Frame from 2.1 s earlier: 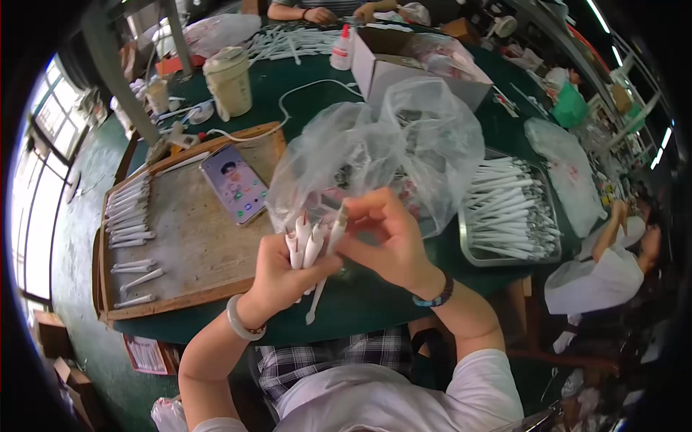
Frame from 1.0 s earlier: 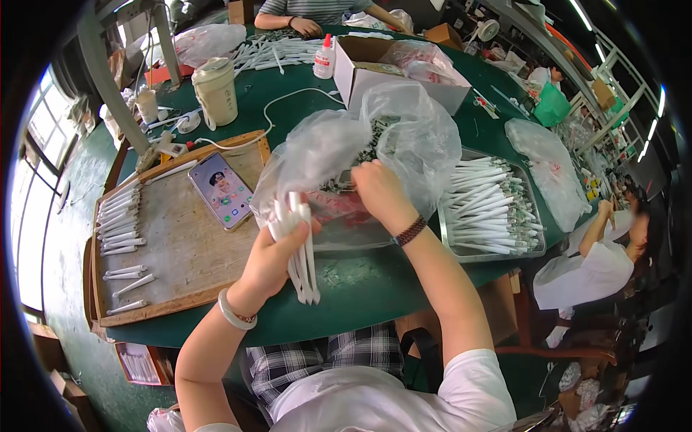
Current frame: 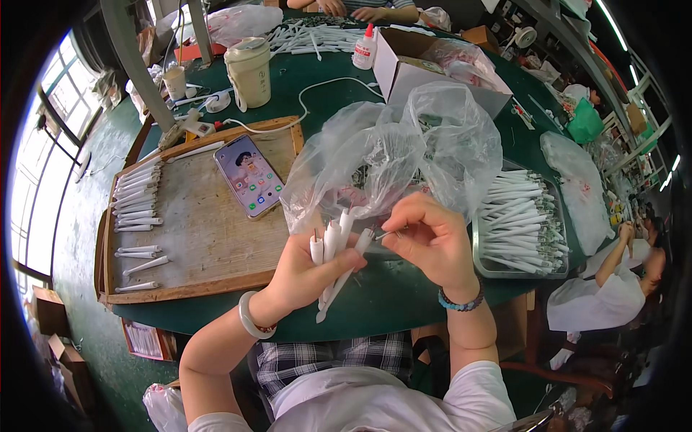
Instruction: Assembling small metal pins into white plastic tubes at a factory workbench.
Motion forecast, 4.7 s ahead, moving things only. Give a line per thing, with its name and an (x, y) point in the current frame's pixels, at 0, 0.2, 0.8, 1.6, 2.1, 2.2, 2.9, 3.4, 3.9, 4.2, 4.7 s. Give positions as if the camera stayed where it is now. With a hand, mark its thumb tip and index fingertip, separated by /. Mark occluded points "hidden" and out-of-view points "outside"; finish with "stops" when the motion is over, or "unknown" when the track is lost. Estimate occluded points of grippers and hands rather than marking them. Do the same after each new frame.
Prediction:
bunch of white plastic tubes: (330, 248) (331, 250) (334, 255) (325, 248) (322, 253) (324, 254) (323, 256) (327, 265) (325, 261) (321, 255) (325, 259)
white plastic tube: (346, 274) (343, 276) (346, 284) (348, 271) (350, 282) (348, 282) (344, 294) (338, 293) (345, 291) (339, 283) (339, 283)
small metal pin: (383, 235) (380, 231) (387, 231) (370, 218) (365, 232) (368, 231) (368, 241) (375, 248) (396, 232) (381, 241) (376, 241)
left hand: (355, 256)/(357, 247) (358, 256)/(358, 247) (361, 265)/(365, 256) (351, 256)/(357, 241) (353, 260)/(358, 247) (353, 261)/(359, 248) (354, 265)/(360, 247) (354, 270)/(363, 252) (360, 271)/(367, 239) (365, 275)/(352, 253) (359, 273)/(355, 230)
right hand: (390, 239)/(389, 224) (385, 238)/(381, 226) (384, 240)/(377, 222) (373, 240)/(379, 201) (373, 245)/(370, 234) (375, 245)/(372, 236) (370, 255)/(360, 223) (380, 240)/(376, 234) (412, 220)/(408, 208) (396, 234)/(395, 223) (391, 235)/(386, 228)

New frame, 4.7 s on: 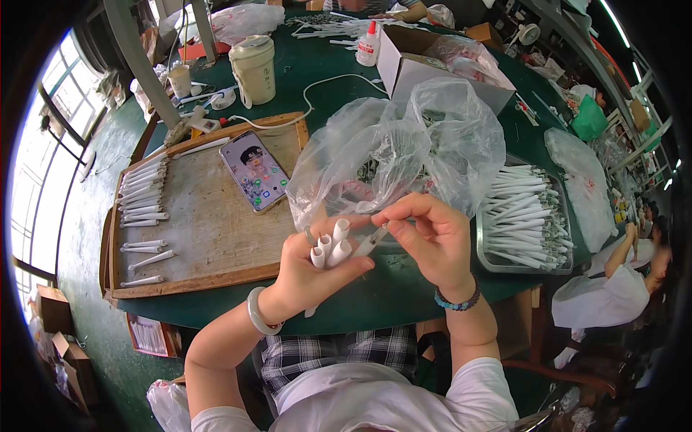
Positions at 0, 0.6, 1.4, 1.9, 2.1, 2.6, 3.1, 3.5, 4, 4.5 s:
bunch of white plastic tubes: (330, 251) (332, 252) (336, 263) (335, 268) (334, 267) (335, 262) (343, 262) (327, 251) (335, 253) (330, 255)
white plastic tube: (343, 274) (344, 276) (351, 287) (355, 289) (354, 289) (358, 285) (353, 293) (354, 285) (360, 279) (360, 283)
small metal pin: (379, 232) (376, 234) (371, 240) (368, 244) (366, 244) (366, 243) (359, 238) (355, 234) (361, 240) (360, 237)
left hand: (364, 265)/(359, 222) (362, 264)/(354, 212) (360, 271)/(365, 215) (360, 278)/(366, 216) (360, 278)/(367, 220) (363, 277)/(367, 220) (366, 277)/(371, 224) (360, 272)/(357, 214) (367, 271)/(364, 218) (365, 276)/(353, 227)
right hand: (394, 226)/(390, 219) (389, 230)/(387, 219) (376, 251)/(378, 241) (374, 246)/(378, 244) (373, 245)/(376, 244) (372, 247)/(370, 237) (368, 248)/(368, 239) (376, 241)/(369, 229) (370, 242)/(373, 240) (366, 245)/(367, 243)

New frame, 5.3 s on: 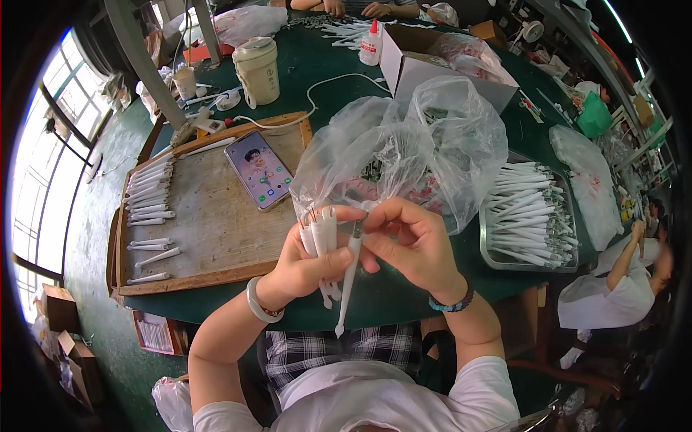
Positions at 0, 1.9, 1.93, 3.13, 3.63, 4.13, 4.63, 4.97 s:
bunch of white plastic tubes: (323, 248) (327, 247) (328, 247) (335, 252) (327, 255) (323, 250) (316, 235) (329, 247)
white plastic tube: (348, 284) (346, 276) (346, 276) (347, 281) (345, 291) (415, 258) (520, 199) hidden
white plastic tube: hidden hidden hidden hidden hidden hidden (327, 222) (345, 250)
small metal pin: (358, 229) (360, 233) (361, 233) (367, 236) (361, 238) (470, 210) (547, 193) hidden
left hand: (348, 255)/(358, 213) (357, 255)/(361, 212) (358, 255)/(362, 214) (361, 261)/(370, 224) (354, 262)/(361, 223) (349, 245)/(350, 205) (316, 201)/(330, 192) (342, 227)/(359, 229)
right hand: (372, 242)/(370, 227) (370, 242)/(376, 234) (370, 243)/(375, 233) (372, 238)/(372, 236) (436, 198)/(437, 192) (459, 227)/(461, 209) (530, 189)/(541, 182) (410, 166)/(409, 169)

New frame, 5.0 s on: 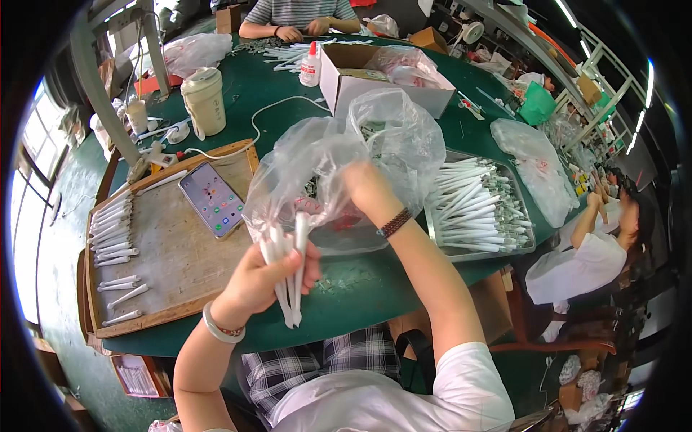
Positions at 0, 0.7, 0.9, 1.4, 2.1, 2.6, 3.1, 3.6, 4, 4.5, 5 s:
bunch of white plastic tubes: (284, 265) (282, 268) (282, 265) (286, 265) (288, 271) (281, 268) (283, 273) (288, 270) (286, 271) (271, 271) (275, 269)
white plastic tube: (299, 266) (305, 267) (308, 271) (311, 276) (312, 281) (311, 275) (309, 288) (301, 299) (300, 300) (284, 304) (333, 270)
small metal pin: hidden (391, 170) (341, 219) (335, 217) (339, 223) (316, 218) (313, 240) (307, 250) (308, 251) (298, 248) (372, 233)
left hand: (293, 245)/(309, 245) (304, 255)/(311, 239) (312, 260)/(313, 237) (319, 268)/(318, 245) (318, 276)/(322, 255) (313, 273)/(308, 234) (303, 284)/(303, 216) (318, 287)/(311, 225) (317, 284)/(309, 231) (295, 275)/(302, 230) (288, 246)/(298, 225)
right hand: (352, 180)/(352, 182) (389, 176)/(385, 163) (339, 226)/(340, 213) (337, 223)/(334, 216) (337, 228)/(340, 221) (333, 237)/(326, 206) (322, 249)/(320, 240) (316, 257)/(313, 250) (317, 255)/(312, 250) (319, 242)/(312, 232) (363, 247)/(366, 236)

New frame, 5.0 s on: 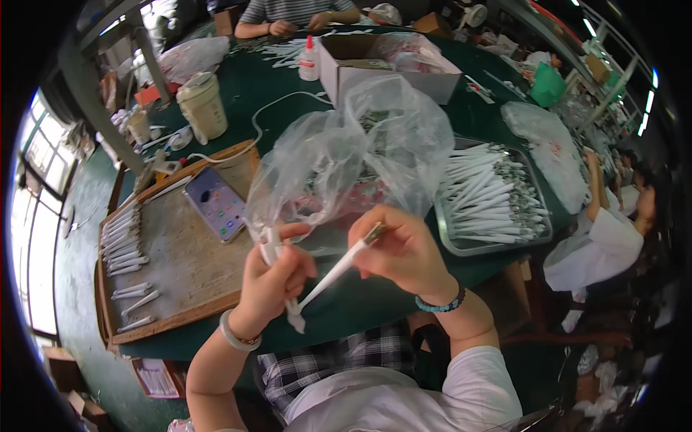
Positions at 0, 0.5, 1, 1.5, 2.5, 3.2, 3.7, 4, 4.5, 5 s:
bunch of white plastic tubes: (278, 272) (279, 269) (301, 285) (269, 256) (287, 263) (292, 264) (292, 270) (280, 266) stops
white plastic tube: (334, 272) (483, 185) hidden hidden hidden hidden hidden hidden hidden hidden
white plastic tube: hidden hidden (312, 295) (311, 291) (308, 282) (308, 291) (304, 281) (307, 289) (306, 293) (304, 295)
small metal pin: (374, 232) (520, 191) hidden hidden hidden hidden hidden hidden hidden hidden
small metal pin: hidden hidden hidden hidden (323, 232) (325, 232) (323, 234) (313, 233) (317, 240) (311, 243)
left hand: (289, 248)/(300, 225) (282, 242)/(299, 227) (306, 251)/(323, 250) (261, 215)/(275, 206) (313, 255)/(318, 247) (318, 264)/(325, 255) (314, 262)/(318, 245) (301, 258)/(291, 210) (309, 266)/(309, 219) (304, 270)/(307, 223)
right hand: (365, 247)/(368, 235) (514, 193)/(515, 189) (447, 189)/(450, 178) (349, 181)/(351, 182) (327, 236)/(317, 220) (326, 238)/(321, 221) (326, 247)/(317, 223) (325, 243)/(316, 229) (322, 253)/(324, 249) (323, 255)/(332, 234)

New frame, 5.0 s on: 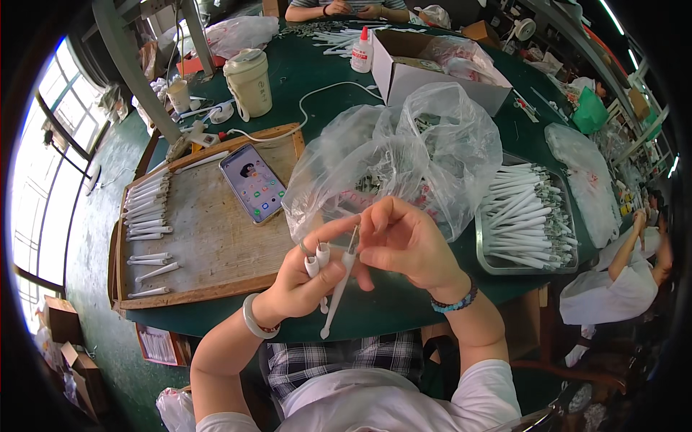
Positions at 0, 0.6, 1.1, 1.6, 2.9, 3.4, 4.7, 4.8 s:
bunch of white plastic tubes: (318, 265) (320, 265) (322, 268) (323, 264) (320, 269) (336, 272) (323, 261) (326, 261)
white plastic tube: (337, 293) (340, 290) (343, 292) (341, 290) (336, 304) (345, 311) hidden hidden
small metal pin: (354, 240) (355, 240) (354, 241) (355, 240) (353, 250) (373, 256) hidden hidden
left hand: (341, 266)/(352, 218) (342, 269)/(354, 222) (345, 271)/(350, 216) (351, 266)/(353, 215) (348, 268)/(354, 234) (354, 276)/(368, 231) (336, 233)/(354, 230) (342, 238)/(360, 236)
right hand: (365, 254)/(377, 235) (364, 261)/(383, 234) (363, 265)/(383, 238) (364, 252)/(386, 232) (362, 253)/(395, 237) (376, 282)/(368, 269) (419, 161)/(420, 162) (439, 163)/(442, 157)

